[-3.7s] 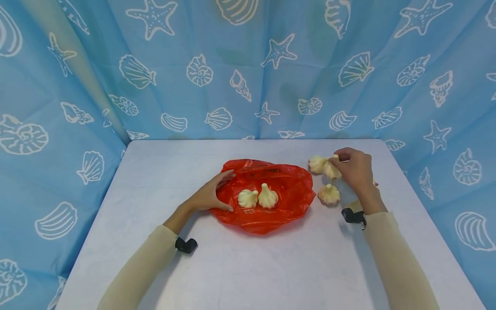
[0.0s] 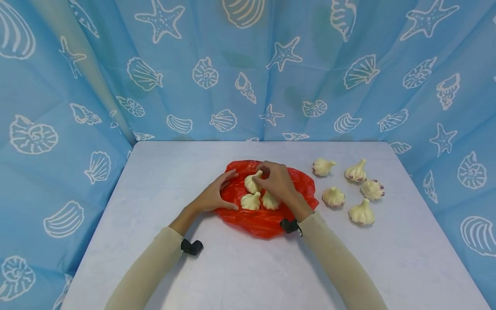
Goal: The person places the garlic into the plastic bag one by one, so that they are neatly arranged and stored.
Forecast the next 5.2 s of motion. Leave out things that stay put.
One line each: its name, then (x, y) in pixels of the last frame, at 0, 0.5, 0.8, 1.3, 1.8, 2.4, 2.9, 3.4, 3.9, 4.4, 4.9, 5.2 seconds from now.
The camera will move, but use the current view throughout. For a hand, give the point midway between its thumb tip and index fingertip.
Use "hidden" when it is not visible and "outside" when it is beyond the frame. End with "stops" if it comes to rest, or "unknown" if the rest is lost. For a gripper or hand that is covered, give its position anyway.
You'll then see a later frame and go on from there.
white garlic bulb: (334, 198) (334, 198) (334, 198) (334, 198) (334, 198) (332, 198) (333, 196) (331, 172) (305, 158) (284, 164) (275, 174) (274, 177)
right hand: (258, 174) (262, 169) (276, 160) (320, 165) (331, 183) (333, 188) (335, 184) (334, 161) (312, 148) (292, 155) (282, 166) (282, 169)

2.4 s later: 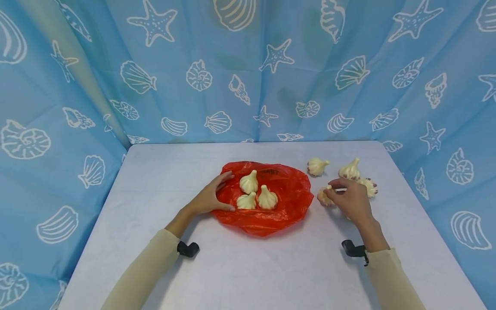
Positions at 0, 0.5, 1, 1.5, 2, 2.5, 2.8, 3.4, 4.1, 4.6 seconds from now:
white garlic bulb: (325, 196) (327, 194) (324, 171) (298, 158) (278, 164) (270, 174) (269, 177) (273, 184) (273, 186) (271, 188)
right hand: (327, 187) (329, 183) (327, 160) (305, 148) (286, 155) (277, 166) (276, 169) (278, 176) (277, 178) (274, 179)

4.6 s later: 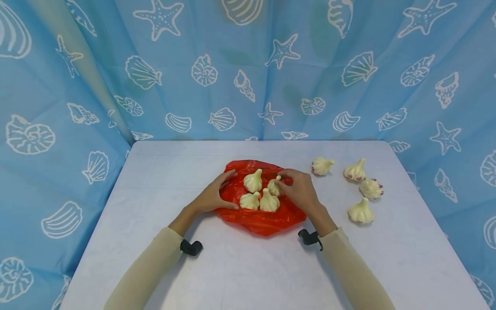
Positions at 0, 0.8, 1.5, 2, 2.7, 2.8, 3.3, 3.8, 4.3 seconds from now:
white garlic bulb: (360, 212) (360, 212) (360, 212) (360, 212) (360, 212) (360, 212) (360, 212) (358, 212) (352, 200)
right hand: (278, 178) (280, 181) (280, 179) (305, 165) (357, 184) (358, 189) (360, 202) (360, 201) (356, 189)

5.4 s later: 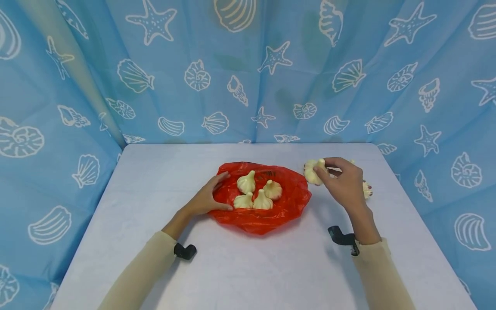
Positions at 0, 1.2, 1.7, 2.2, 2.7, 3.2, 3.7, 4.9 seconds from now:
white garlic bulb: (315, 173) (258, 174) (256, 180) (254, 186) stops
right hand: (319, 164) (263, 166) (261, 173) (259, 180) (260, 179) (262, 177) (289, 154) (289, 165)

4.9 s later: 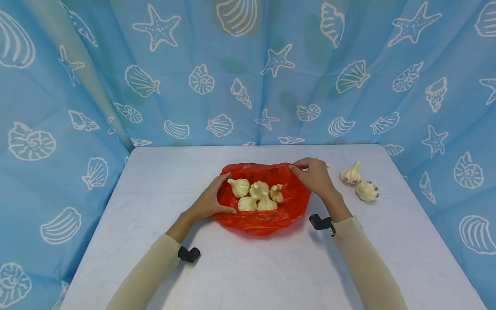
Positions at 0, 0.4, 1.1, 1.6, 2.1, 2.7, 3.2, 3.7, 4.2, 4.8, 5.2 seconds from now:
white garlic bulb: (328, 166) (328, 166) (328, 166) (328, 166) (317, 169) (316, 170) (316, 169) (315, 168) (317, 168) (315, 167) (309, 154)
left hand: (239, 190) (236, 185) stops
right hand: (293, 167) (291, 160) (320, 150) (330, 157) (321, 165) (321, 164) (317, 164) (314, 163) (314, 164) (311, 160) (305, 146)

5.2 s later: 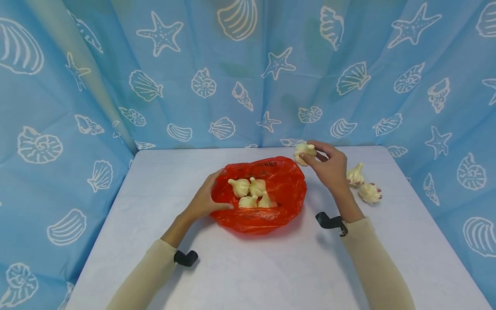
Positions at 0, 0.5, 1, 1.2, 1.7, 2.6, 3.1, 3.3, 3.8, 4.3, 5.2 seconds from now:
white garlic bulb: (305, 153) (253, 156) (237, 183) (250, 180) (271, 177) (273, 179) (274, 185) (273, 186) stops
right hand: (306, 147) (257, 152) (240, 176) (252, 173) (270, 171) (273, 173) (274, 180) (273, 181) (274, 184) (273, 181) (290, 156)

